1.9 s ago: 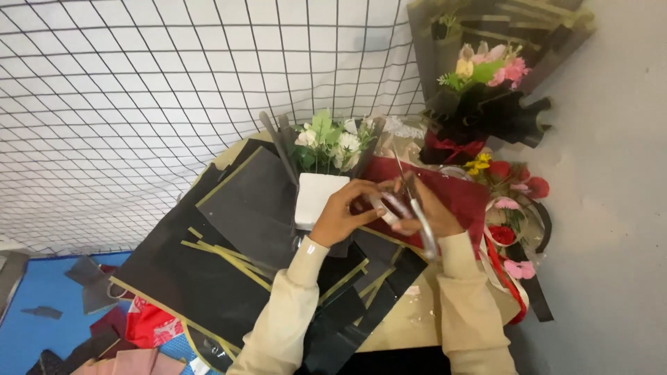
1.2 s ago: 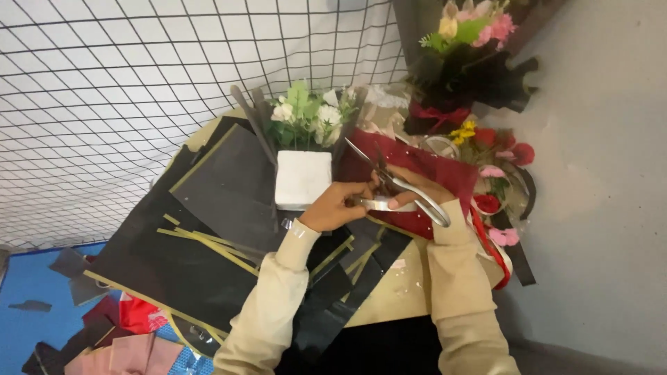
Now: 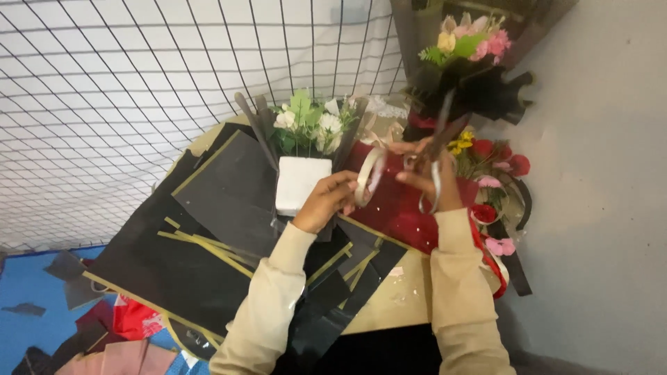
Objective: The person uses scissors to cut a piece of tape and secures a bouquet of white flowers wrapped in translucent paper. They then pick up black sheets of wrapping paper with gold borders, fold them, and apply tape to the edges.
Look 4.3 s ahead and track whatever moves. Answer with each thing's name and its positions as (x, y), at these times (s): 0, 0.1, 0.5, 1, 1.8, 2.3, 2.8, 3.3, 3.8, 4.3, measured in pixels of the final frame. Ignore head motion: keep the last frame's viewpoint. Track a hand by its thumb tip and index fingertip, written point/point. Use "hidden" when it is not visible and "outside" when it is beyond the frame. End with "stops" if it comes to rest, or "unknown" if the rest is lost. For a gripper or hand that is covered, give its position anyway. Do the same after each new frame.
silver metal scissors: (435, 156) (426, 160) (410, 163) (414, 159) (378, 170) (371, 169) (418, 176) (409, 177) (410, 180) (408, 184)
roll of clear tape: (369, 175) (366, 182) (376, 191) (377, 189) (357, 190) (358, 184) (354, 193) (351, 198) stops
left hand: (354, 184)/(366, 179) (361, 186)/(368, 183) (368, 189)/(360, 167) (362, 166)/(369, 168) (348, 145)/(357, 144) (350, 129)/(353, 126) (321, 135)/(340, 104) (323, 148)/(356, 141) (322, 173)/(354, 151) (330, 169)/(353, 146)
right hand: (390, 178)/(414, 149) (380, 177)/(403, 149) (378, 171)/(398, 157) (380, 170)/(401, 157) (360, 186)/(372, 162) (358, 186)/(372, 164) (415, 215)/(403, 167) (411, 221)/(401, 172) (433, 210)/(398, 172) (427, 216)/(400, 177)

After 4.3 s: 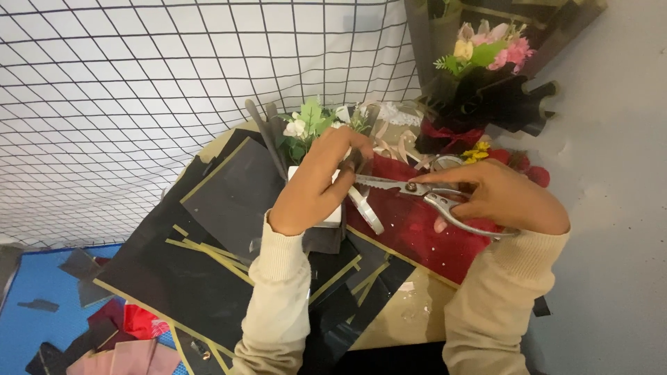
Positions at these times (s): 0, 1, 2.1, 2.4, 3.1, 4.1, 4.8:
silver metal scissors: (425, 193) (447, 173) (427, 189) (429, 182) (412, 197) (437, 191) (424, 194)
roll of clear tape: (366, 210) (359, 214) (353, 207) (361, 209) (353, 202) (375, 213) (361, 219)
left hand: (344, 177)/(370, 156) (362, 169)/(350, 83) (366, 180)/(343, 89) (367, 183)/(354, 91) (361, 163)/(340, 80) (376, 148)/(359, 86) (375, 197)/(388, 155)
right hand: (444, 228)/(416, 185) (437, 218)/(440, 155) (442, 227)/(421, 182) (444, 225)/(426, 179) (439, 221)/(409, 187) (440, 234)/(429, 176) (431, 232)/(415, 186)

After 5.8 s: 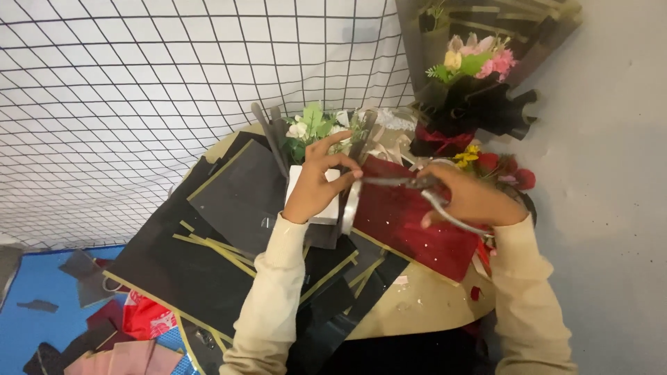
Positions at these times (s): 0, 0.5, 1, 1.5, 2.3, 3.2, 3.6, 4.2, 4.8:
silver metal scissors: (427, 189) (415, 197) (415, 205) (419, 195) (390, 204) (421, 205) (442, 191) (420, 211) (420, 211)
roll of clear tape: (350, 206) (361, 207) (364, 219) (365, 216) (367, 215) (374, 215) (381, 225) stops
left hand: (362, 172)/(363, 170) (370, 175)/(370, 173) (365, 187)/(370, 156) (373, 200)/(371, 157) (382, 196)/(375, 138) (382, 188)/(368, 132) (349, 155)/(340, 122) (337, 156)/(344, 129) (308, 157)/(327, 123)
right hand: (415, 227)/(417, 175) (410, 228)/(406, 198) (415, 239)/(410, 207) (408, 217)/(410, 190) (352, 221)/(379, 185) (420, 233)/(420, 195) (441, 215)/(443, 184) (361, 197)/(361, 175) (334, 200)/(336, 178)

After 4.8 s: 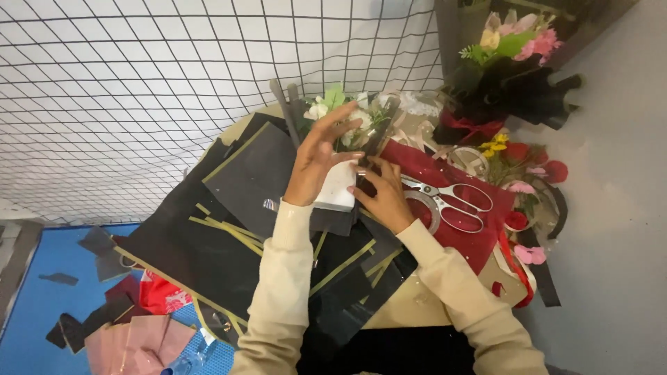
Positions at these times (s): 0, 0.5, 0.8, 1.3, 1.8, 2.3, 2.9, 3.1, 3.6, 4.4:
left hand: (329, 143)/(349, 107) (382, 158)/(372, 125) (387, 164)/(375, 129) (368, 136)/(360, 97) (370, 146)/(360, 105) (372, 143)/(366, 106) (376, 141)/(373, 100) (379, 140)/(392, 123) (372, 146)/(395, 142) (371, 146)/(381, 127)
right hand: (350, 189)/(352, 166) (414, 157)/(410, 154) (391, 173)/(388, 170) (367, 214)/(366, 208) (332, 214)/(332, 211) (329, 213)/(324, 190) (347, 209)/(355, 181) (411, 149)/(413, 148) (396, 159)/(400, 156) (319, 226)/(318, 226)

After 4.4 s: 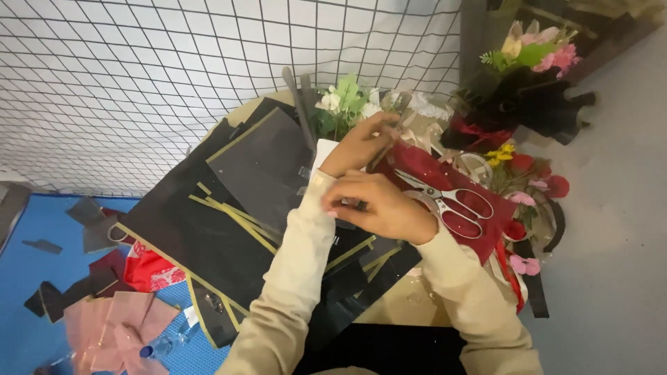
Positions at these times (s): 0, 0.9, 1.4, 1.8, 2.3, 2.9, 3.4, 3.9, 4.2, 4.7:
left hand: (387, 137)/(399, 120) (396, 145)/(403, 133) (399, 146)/(407, 131) (377, 134)/(400, 114) (376, 138)/(404, 122) (380, 136)/(405, 123) (362, 108)/(375, 89) (366, 104)/(376, 91) (367, 104)/(371, 87) (368, 92)/(360, 72)
right hand: (332, 212)/(331, 212) (322, 206)/(318, 203) (318, 202)/(322, 181) (422, 139)/(423, 137) (408, 154)/(405, 150) (413, 147)/(400, 145) (385, 181)/(386, 180) (332, 191)/(342, 189) (332, 192)/(353, 191) (422, 135)/(424, 138)

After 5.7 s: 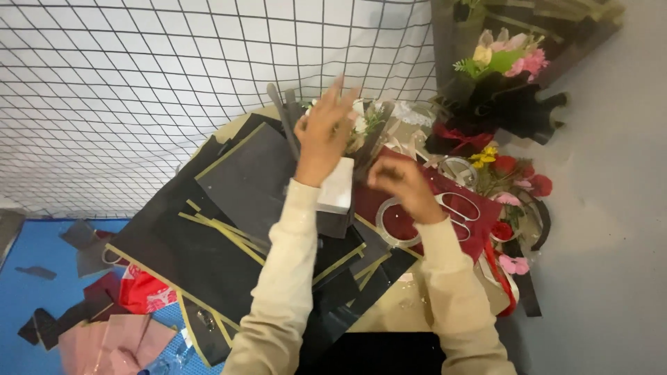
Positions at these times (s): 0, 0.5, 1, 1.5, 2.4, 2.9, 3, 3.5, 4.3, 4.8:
white flower bouquet with foam base and translucent wrap: (350, 144) (350, 144) (350, 144) (350, 144) (350, 144) (350, 144) (350, 144) (350, 144) (333, 145) (358, 133)
left hand: (353, 113)/(360, 85) (337, 102)/(342, 81) (346, 104)/(347, 82) (313, 91)/(322, 69) (323, 108)/(359, 94) (301, 101)/(344, 96) (297, 100)/(345, 97) (289, 99)/(338, 97) (331, 164)/(308, 160) (350, 178)/(328, 157)
right hand: (366, 181)/(365, 180) (323, 211)/(334, 209) (317, 206)/(336, 204) (350, 203)/(361, 186) (336, 241)/(338, 239) (317, 219)/(317, 222) (312, 218)/(314, 222) (320, 228)/(338, 221) (345, 185)/(363, 171) (353, 192)/(384, 156)

